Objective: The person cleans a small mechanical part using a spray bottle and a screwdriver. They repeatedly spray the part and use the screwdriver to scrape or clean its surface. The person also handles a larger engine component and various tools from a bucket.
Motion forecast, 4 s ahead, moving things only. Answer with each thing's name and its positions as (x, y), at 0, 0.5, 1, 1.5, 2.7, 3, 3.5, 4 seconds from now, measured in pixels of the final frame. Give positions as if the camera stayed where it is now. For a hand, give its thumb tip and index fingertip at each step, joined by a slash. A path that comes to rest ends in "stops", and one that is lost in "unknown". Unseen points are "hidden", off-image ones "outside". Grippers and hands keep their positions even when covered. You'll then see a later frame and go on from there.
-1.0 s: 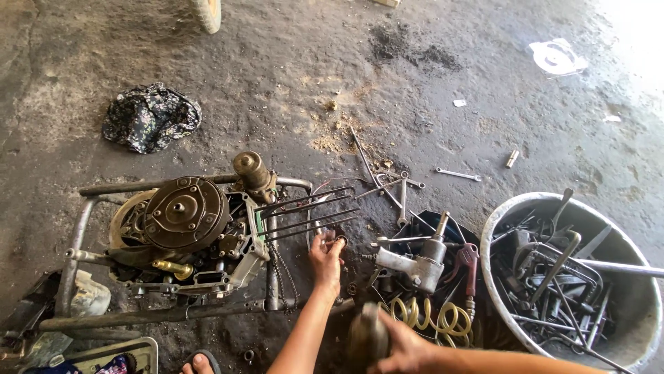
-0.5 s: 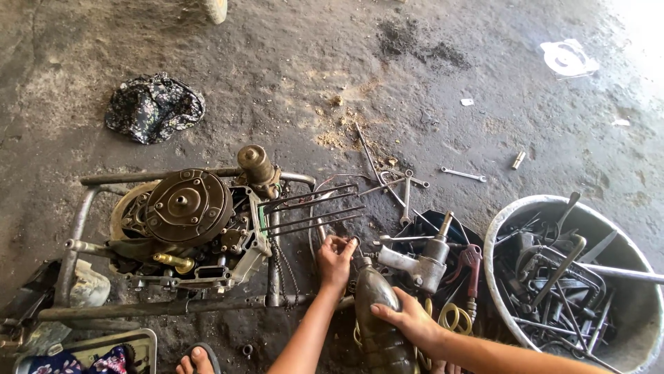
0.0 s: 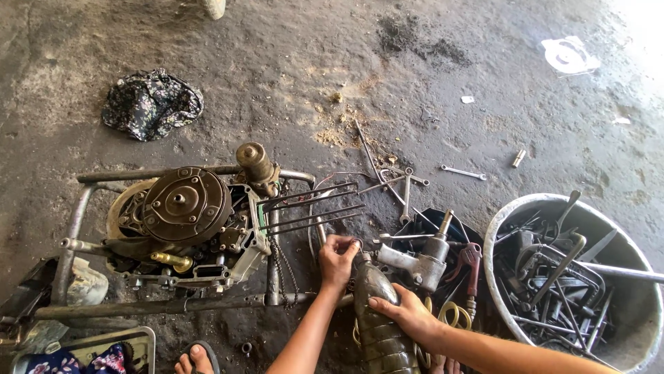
left hand: (355, 242)/(350, 238) (353, 241)/(334, 222) (352, 241)/(347, 227) (353, 240)/(338, 232) (351, 240)/(339, 222) (351, 239)/(346, 226) (350, 239)/(338, 229) (348, 240)/(333, 230)

